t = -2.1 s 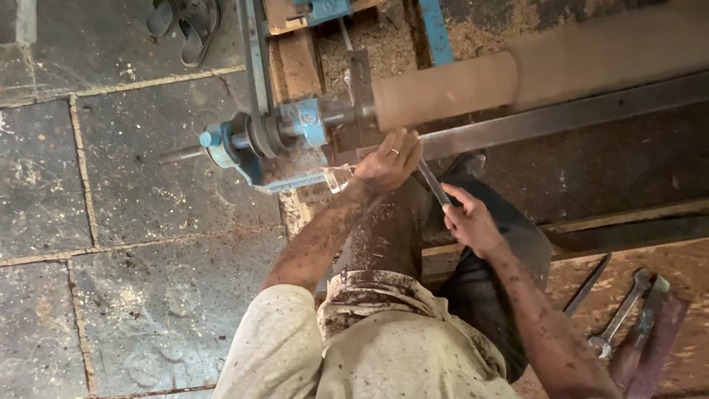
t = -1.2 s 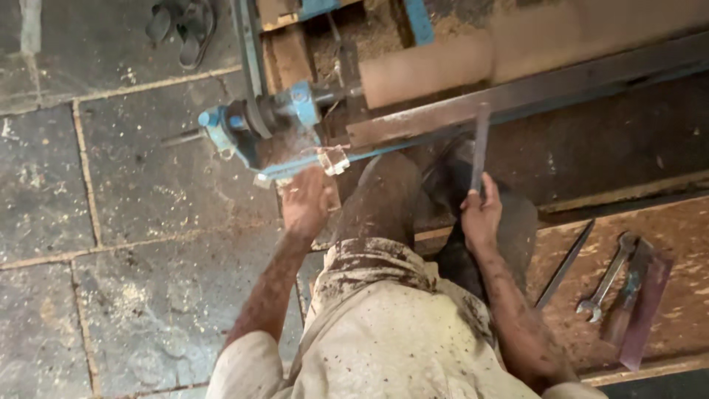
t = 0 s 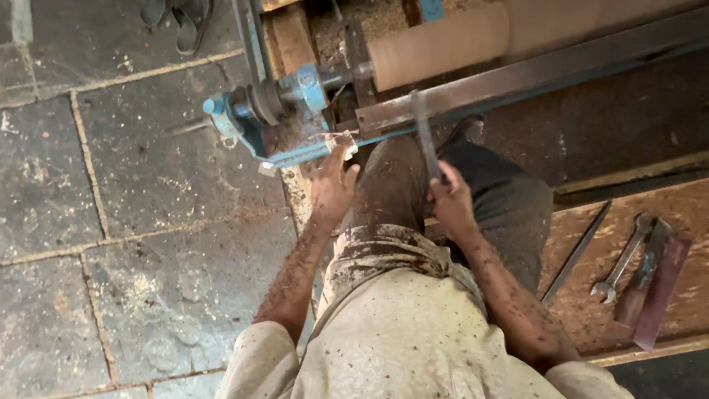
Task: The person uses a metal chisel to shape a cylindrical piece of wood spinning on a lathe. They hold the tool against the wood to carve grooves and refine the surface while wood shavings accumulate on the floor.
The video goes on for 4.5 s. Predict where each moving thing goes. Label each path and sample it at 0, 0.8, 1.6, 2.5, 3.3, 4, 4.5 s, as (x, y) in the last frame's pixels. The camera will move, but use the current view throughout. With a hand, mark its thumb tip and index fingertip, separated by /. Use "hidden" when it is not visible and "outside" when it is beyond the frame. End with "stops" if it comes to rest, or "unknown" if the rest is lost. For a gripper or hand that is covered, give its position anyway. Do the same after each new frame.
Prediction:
flat metal chisel: (428, 150) (409, 154) stops
left hand: (357, 166)/(343, 146) (385, 136)/(409, 115) (394, 130)/(402, 107) (396, 128)/(406, 104) (394, 129)/(399, 106) stops
right hand: (432, 181)/(436, 162) (412, 177)/(414, 159) (417, 177)/(419, 158) (410, 181)/(412, 163) (414, 177)/(417, 158) stops

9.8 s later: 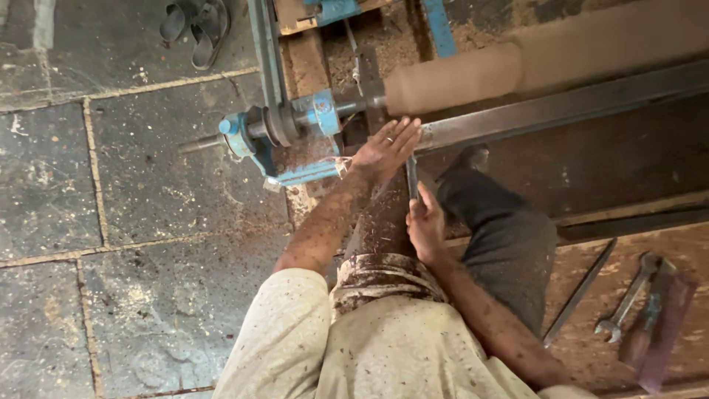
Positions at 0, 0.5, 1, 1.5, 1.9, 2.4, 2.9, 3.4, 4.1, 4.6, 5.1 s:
flat metal chisel: (412, 177) (414, 174) (417, 178) (458, 181) (419, 181) stops
left hand: (403, 154)/(416, 129) (405, 154)/(410, 129) (411, 157)/(407, 127) (329, 209)/(310, 183) (375, 183)/(378, 156) (410, 163)/(422, 141) (409, 160)/(419, 138) (410, 157)/(418, 138) (413, 156)/(417, 135) stops
right hand: (412, 197)/(415, 179) (415, 194)/(417, 177) (423, 195)/(420, 178) (454, 199)/(461, 183) (421, 206)/(422, 186) (422, 209)/(427, 190) (423, 208)/(427, 188) (424, 206)/(427, 187) stops

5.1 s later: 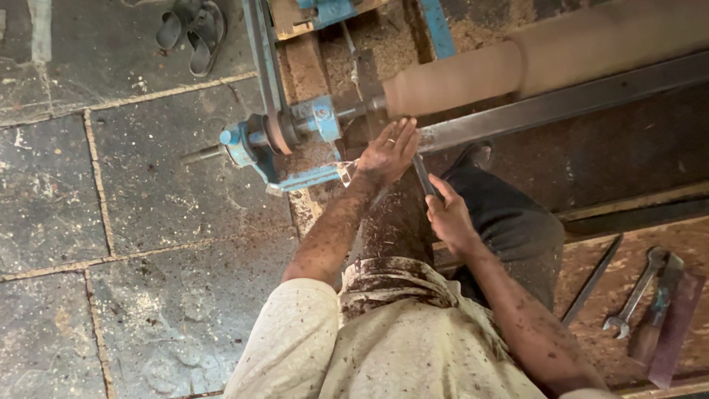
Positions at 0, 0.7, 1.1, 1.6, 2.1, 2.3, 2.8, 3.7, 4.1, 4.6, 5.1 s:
flat metal chisel: (423, 176) (425, 174) (426, 173) (427, 172) (418, 177) (414, 177) (417, 177) (421, 174) (429, 178) (375, 189) (417, 170)
left hand: (412, 149)/(415, 127) (411, 149)/(413, 128) (412, 152)/(412, 127) (408, 155)/(409, 127) (420, 155)/(415, 128) (419, 155)/(414, 129) (417, 155)/(415, 129) (419, 156)/(409, 129) (389, 164)/(398, 136) (363, 228)/(347, 189) (394, 210)/(387, 172)
right hand: (427, 198)/(428, 178) (430, 195)/(429, 176) (431, 194)/(431, 173) (433, 192)/(431, 171) (417, 196)/(423, 176) (413, 202)/(420, 183) (417, 199)/(423, 179) (427, 196)/(426, 176) (440, 203)/(442, 181) (401, 217)/(401, 196) (432, 199)/(432, 176)

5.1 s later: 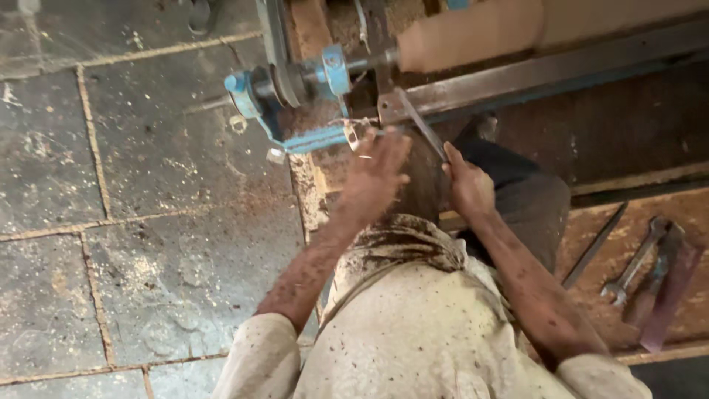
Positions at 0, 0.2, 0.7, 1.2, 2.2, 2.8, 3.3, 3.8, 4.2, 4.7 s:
flat metal chisel: (432, 137) (445, 164) (440, 150) (441, 153) (436, 152) (445, 150) (446, 148) (446, 148) stops
left hand: (410, 176)/(405, 136) (436, 174)/(441, 153) (432, 147)/(435, 133) (426, 133)/(439, 111) (427, 129)/(440, 111) (428, 127)/(439, 109) (428, 128)/(440, 106) (426, 126)/(440, 106) (433, 125)/(447, 108) (432, 126)/(446, 102)
right hand: (446, 167)/(447, 143) (471, 189)/(449, 166) (444, 187)/(440, 186) (445, 178)/(446, 159) (434, 178)/(438, 158) (449, 169)/(447, 150) (450, 170)/(449, 150) stops

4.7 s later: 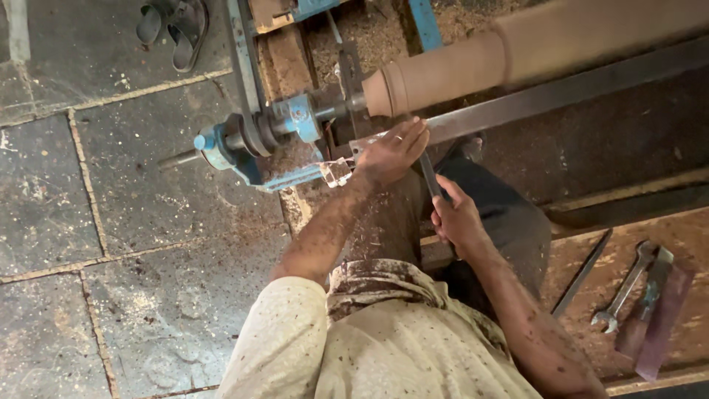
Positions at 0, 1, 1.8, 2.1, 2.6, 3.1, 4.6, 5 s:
right hand: (433, 200)/(432, 178) (433, 199)/(432, 179) (419, 205)/(422, 184) (421, 200)/(423, 178) (431, 198)/(428, 177) (431, 198)/(429, 179) (425, 198)/(428, 180) (450, 196)/(446, 177)

